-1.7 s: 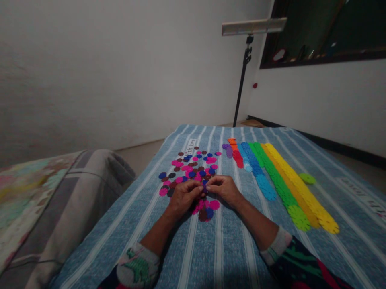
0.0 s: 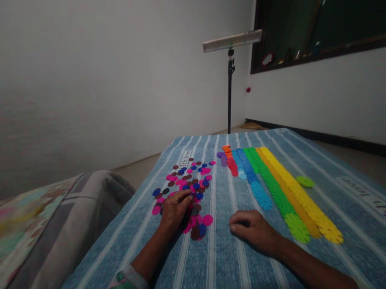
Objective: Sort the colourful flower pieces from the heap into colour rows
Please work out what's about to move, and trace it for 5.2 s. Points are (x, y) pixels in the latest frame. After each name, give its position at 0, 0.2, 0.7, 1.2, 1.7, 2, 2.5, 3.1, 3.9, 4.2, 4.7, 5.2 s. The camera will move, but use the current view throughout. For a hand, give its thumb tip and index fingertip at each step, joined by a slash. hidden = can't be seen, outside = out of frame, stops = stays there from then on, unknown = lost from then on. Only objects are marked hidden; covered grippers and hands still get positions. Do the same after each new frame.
purple flower piece: hidden hidden (232, 174) (228, 170) (224, 163) stops
right hand: (232, 229)/(231, 233) (232, 224)/(232, 228) (232, 219)/(232, 223) (233, 219)/(232, 223) (233, 221)/(232, 224) (233, 222)/(232, 226) (233, 222)/(233, 229) stops

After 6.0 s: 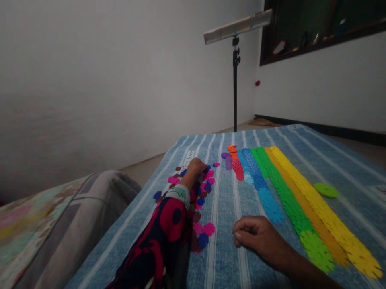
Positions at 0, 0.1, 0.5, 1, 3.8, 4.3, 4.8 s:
right hand: (235, 237)/(235, 243) (235, 237)/(235, 242) (235, 236)/(235, 243) (235, 237)/(235, 243) (237, 228)/(234, 211) (236, 229)/(236, 232) (235, 230)/(235, 232)

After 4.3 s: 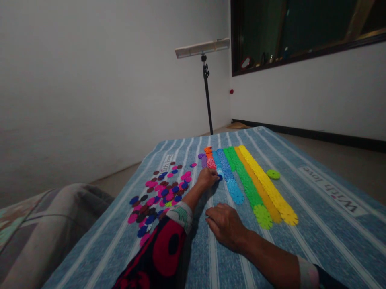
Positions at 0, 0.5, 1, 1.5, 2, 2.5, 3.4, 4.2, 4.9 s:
left hand: (218, 179)/(218, 180) (219, 178)/(220, 178) (218, 179)/(219, 180) (214, 179)/(215, 180) (185, 176)/(188, 175) (192, 170)/(193, 167) (192, 172)/(192, 168) (171, 176)/(173, 172) (175, 176)/(174, 176)

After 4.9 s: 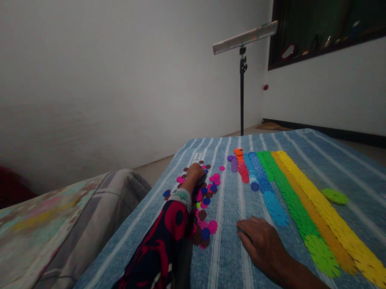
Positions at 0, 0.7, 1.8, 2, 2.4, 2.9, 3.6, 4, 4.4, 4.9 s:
dark blue flower pieces: hidden hidden (212, 186) (212, 186) (213, 186) (213, 186) (214, 186) (216, 185) (247, 186) (255, 184)
left hand: (203, 173)/(202, 172) (203, 174)/(203, 173) (211, 193)/(214, 183) (212, 193)/(215, 185) (213, 193)/(214, 184) (213, 192)/(215, 185) (213, 187)/(214, 188) (216, 187)/(218, 188) (246, 191)/(251, 189) (253, 188)/(257, 185)

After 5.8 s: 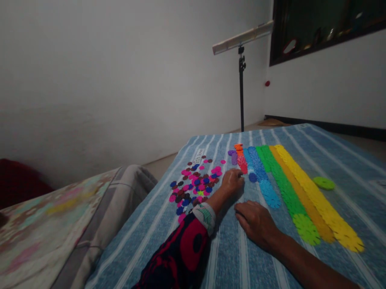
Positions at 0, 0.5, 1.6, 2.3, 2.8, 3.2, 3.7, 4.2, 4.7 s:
dark blue flower pieces: hidden hidden (216, 175) (203, 175) (206, 174) (226, 176) (253, 175) stops
left hand: (241, 179)/(243, 175) (211, 178)/(212, 179) (218, 176)/(214, 176) (204, 177)/(204, 177) (206, 175)/(203, 175) (228, 178)/(224, 177) (252, 179)/(252, 177) (245, 179)/(247, 177) (206, 177)/(209, 178)

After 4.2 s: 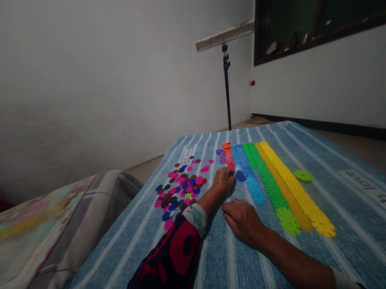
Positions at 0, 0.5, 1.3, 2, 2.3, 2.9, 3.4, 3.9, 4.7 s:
orange flower piece: hidden hidden (201, 182) (205, 181) (205, 183) (208, 181) (201, 180) (213, 161) (227, 148)
left hand: (233, 178)/(235, 177) (194, 179)/(197, 180) (199, 183)/(200, 184) (205, 183)/(204, 182) (206, 184)/(203, 184) (209, 184)/(210, 183) (203, 182)/(201, 184) (213, 161)/(215, 158) (227, 151)/(229, 150)

